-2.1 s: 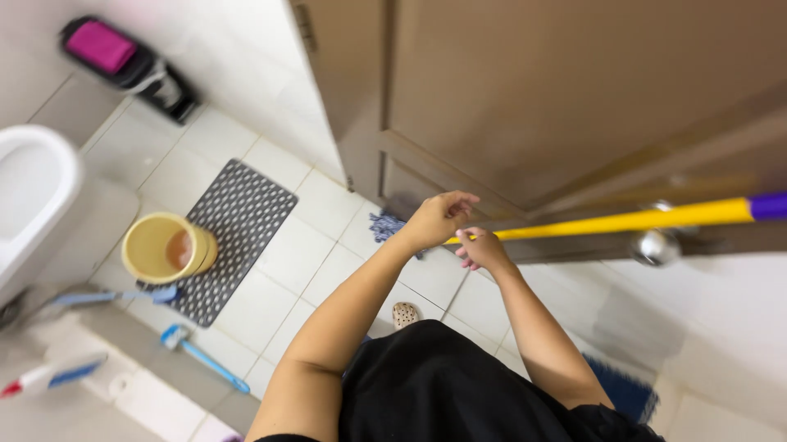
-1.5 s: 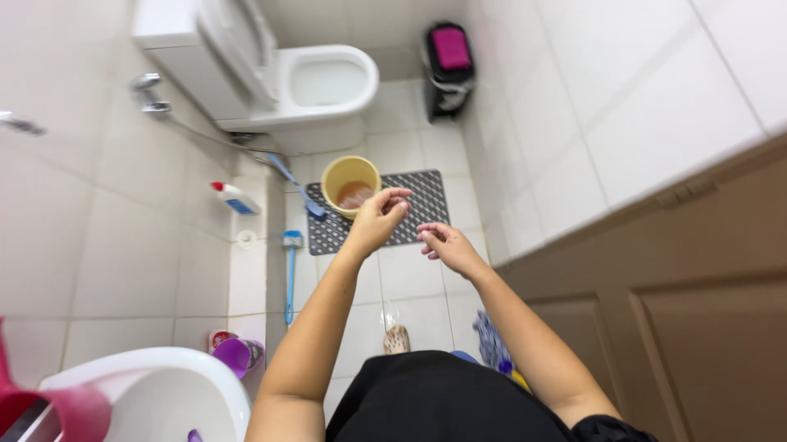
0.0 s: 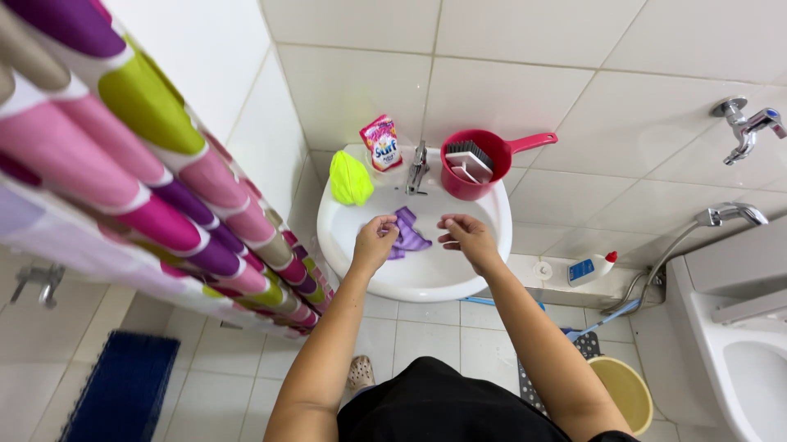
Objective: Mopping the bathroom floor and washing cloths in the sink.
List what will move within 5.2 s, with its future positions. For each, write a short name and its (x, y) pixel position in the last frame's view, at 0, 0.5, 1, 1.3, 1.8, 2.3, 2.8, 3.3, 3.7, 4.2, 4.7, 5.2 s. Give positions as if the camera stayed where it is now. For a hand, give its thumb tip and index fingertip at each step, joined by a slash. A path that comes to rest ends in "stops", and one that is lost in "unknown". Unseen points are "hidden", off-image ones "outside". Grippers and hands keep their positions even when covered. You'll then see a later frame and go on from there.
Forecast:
red plastic water dipper: (475, 163) (475, 163) (475, 163) (475, 163) (475, 163) (491, 159) (553, 165) (557, 162) (578, 179) (593, 217) (571, 251) (548, 255)
white scrub brush with dark bristles: (469, 162) (469, 162) (465, 152) (472, 146) (506, 122) (468, 129) (473, 155) (472, 159) (478, 167) (474, 151) (458, 154) (458, 154)
left hand: (399, 229)/(398, 219) (461, 189)/(453, 165) (461, 177)/(444, 151) (460, 170)/(452, 150) (497, 145)/(493, 133) (482, 149)/(469, 137) (496, 160)/(477, 157) (499, 164)/(497, 162) (517, 169)/(510, 157) (509, 155)/(512, 155) (583, 267)/(575, 258) (553, 267)/(552, 265)
right hand: (452, 220)/(445, 219) (499, 184)/(507, 162) (470, 168)/(472, 169) (478, 149)/(482, 151) (518, 126)/(511, 131) (548, 171)/(551, 156) (594, 193)/(601, 198) (578, 194)/(574, 200) (593, 211)/(581, 214) (610, 254)/(599, 251) (575, 281)/(570, 277) (545, 277)/(541, 275)

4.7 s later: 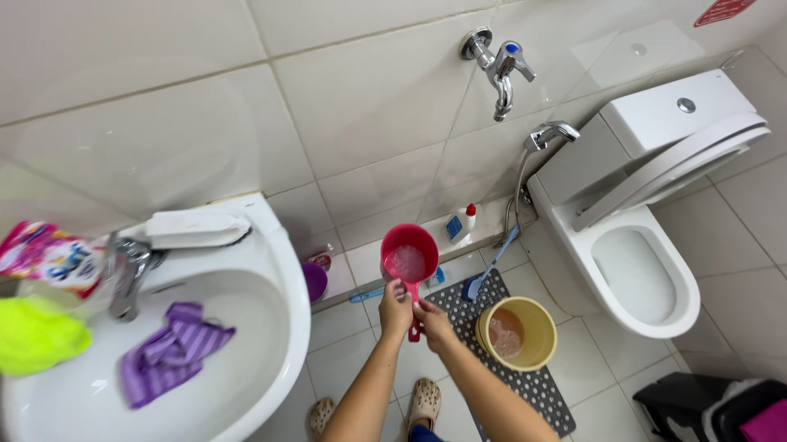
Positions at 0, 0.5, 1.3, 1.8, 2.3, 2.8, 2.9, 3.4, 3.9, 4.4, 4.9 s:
red plastic water dipper: (408, 257) (407, 252) (390, 242) stops
purple striped cloth: (173, 354) (173, 354) (173, 354) (173, 354) (173, 354) (173, 354) (173, 354) (152, 330) (149, 294) (121, 308) (109, 331)
chrome faucet lever: (117, 258) (117, 258) (117, 258) (117, 258) (123, 231) (164, 212) stops
left hand: (409, 291)/(399, 280) (404, 276)/(405, 271) (391, 282)/(388, 273) (69, 394)/(75, 375) (40, 358)/(57, 344) (76, 317)/(91, 315) (73, 316)/(94, 316) (45, 363)/(43, 347) (41, 345)/(40, 327) (18, 327)/(27, 328) (4, 344)/(5, 342)
right hand: (414, 303)/(410, 297) (408, 282)/(405, 280) (390, 276)/(389, 267) (103, 360)/(94, 348) outside (100, 340)/(102, 331) (106, 345)/(102, 338) (91, 347)/(113, 313) (85, 275)/(79, 276) (109, 294)/(105, 306) (37, 317)/(44, 320)

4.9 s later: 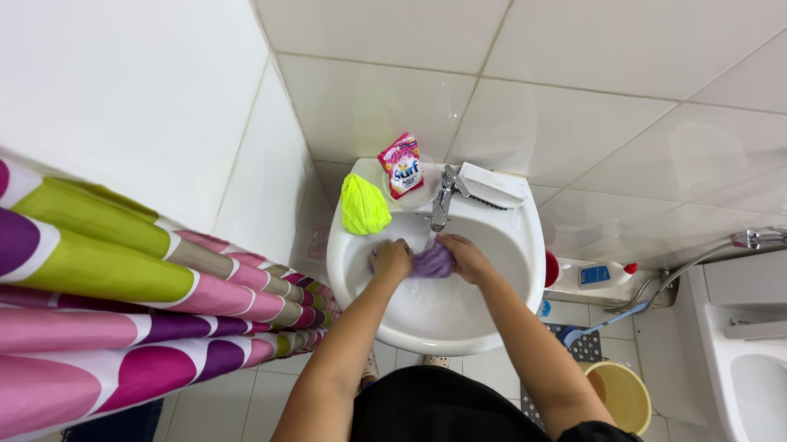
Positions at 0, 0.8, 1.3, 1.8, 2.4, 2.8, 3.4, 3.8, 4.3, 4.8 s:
purple striped cloth: (428, 262) (420, 263) (414, 275) (431, 298) (414, 256) (435, 264) (416, 262) (405, 287) stops
chrome faucet lever: (450, 178) (450, 178) (450, 178) (450, 178) (450, 178) (450, 178) (450, 178) (450, 178) (450, 178) (444, 195)
left hand: (412, 247)/(406, 244) (399, 242)/(396, 245) (388, 236)/(389, 236) (431, 247)/(430, 249) (426, 246)/(414, 227) (439, 265)/(427, 250) (407, 242)/(400, 245) (414, 253)/(412, 243) (433, 240)/(433, 239) (437, 248)/(441, 246)
right hand: (439, 240)/(433, 242) (435, 255)/(435, 252) (449, 266)/(442, 264) (431, 283)/(435, 280) (426, 239)/(419, 235) (445, 248)/(431, 252) (416, 235)/(420, 244) (411, 251)/(412, 247) (435, 251)/(430, 251) (446, 205)/(450, 206)

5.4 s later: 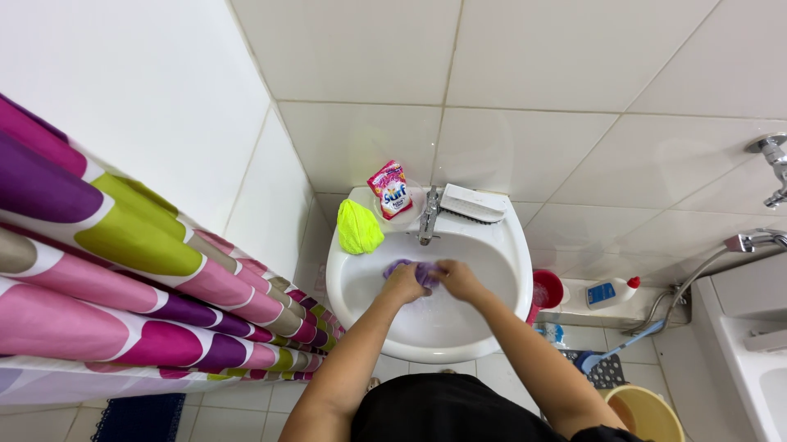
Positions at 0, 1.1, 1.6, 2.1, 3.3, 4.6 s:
purple striped cloth: (418, 274) (455, 269) (473, 267) (470, 303) (343, 317) (343, 317)
neon yellow cloth: (358, 228) (358, 228) (358, 228) (358, 228) (414, 278) (413, 300)
chrome faucet lever: (432, 201) (432, 201) (432, 201) (432, 201) (411, 203) (380, 219)
left hand: (431, 287)/(417, 262) (453, 259)/(455, 257) (446, 248)/(448, 268) (433, 280)/(429, 268) (400, 283)/(404, 260) (392, 270)/(397, 263)
right hand: (434, 272)/(435, 272) (453, 258)/(440, 259) (448, 262)/(436, 267) (462, 261)/(460, 251) (410, 217)/(412, 210) (408, 297)/(414, 281)

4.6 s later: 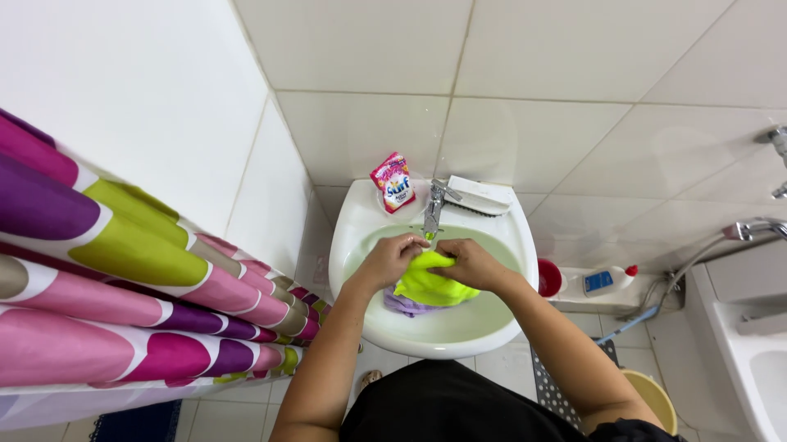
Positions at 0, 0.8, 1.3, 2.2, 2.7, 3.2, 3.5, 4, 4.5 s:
neon yellow cloth: (433, 280) (428, 279) (409, 298) (403, 290) (440, 271) (412, 282) (411, 283) (420, 281) (416, 289)
left hand: (418, 248)/(423, 241) (416, 281)/(411, 270) (404, 258)/(399, 259) (379, 239)/(374, 252) (421, 294)/(405, 260) (416, 249)/(408, 255) (422, 258)/(408, 252) (393, 256)/(393, 248) (428, 244)/(435, 245)
right hand: (434, 274)/(438, 259) (457, 234)/(440, 240) (416, 258)/(409, 261) (410, 285)/(412, 271) (459, 243)/(449, 245) (429, 252)/(419, 257) (413, 242)/(407, 251) (439, 254)/(440, 244) (430, 269)/(430, 270)

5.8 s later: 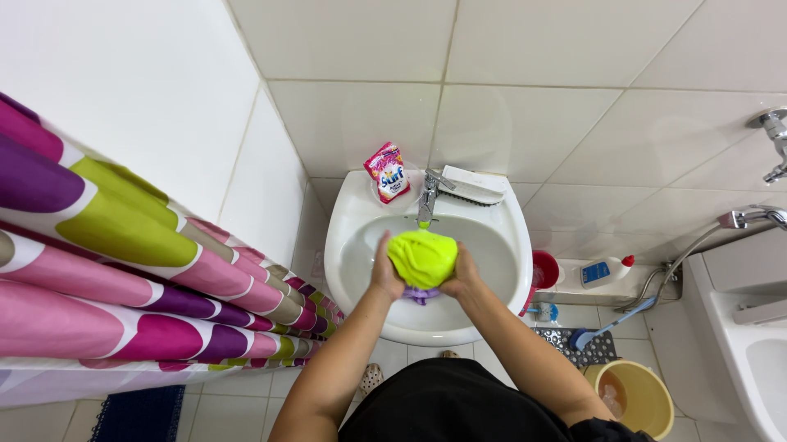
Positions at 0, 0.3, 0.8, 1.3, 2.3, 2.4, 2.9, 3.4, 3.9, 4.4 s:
left hand: (388, 235)/(413, 233) (410, 235)/(424, 236) (416, 226)/(411, 220) (411, 230)/(405, 227) (415, 237)/(412, 232) (416, 237)/(413, 232) (435, 245)/(433, 232) (408, 242)/(409, 237) (437, 246)/(435, 248) (429, 264)/(422, 264)
right hand: (450, 240)/(428, 239) (446, 249)/(432, 249) (444, 201)/(441, 191) (439, 245)/(435, 243) (441, 256)/(438, 254) (441, 255)/(438, 255) (463, 239)/(428, 256) (444, 238)/(444, 232) (428, 293)/(418, 297) (385, 294)/(374, 283)

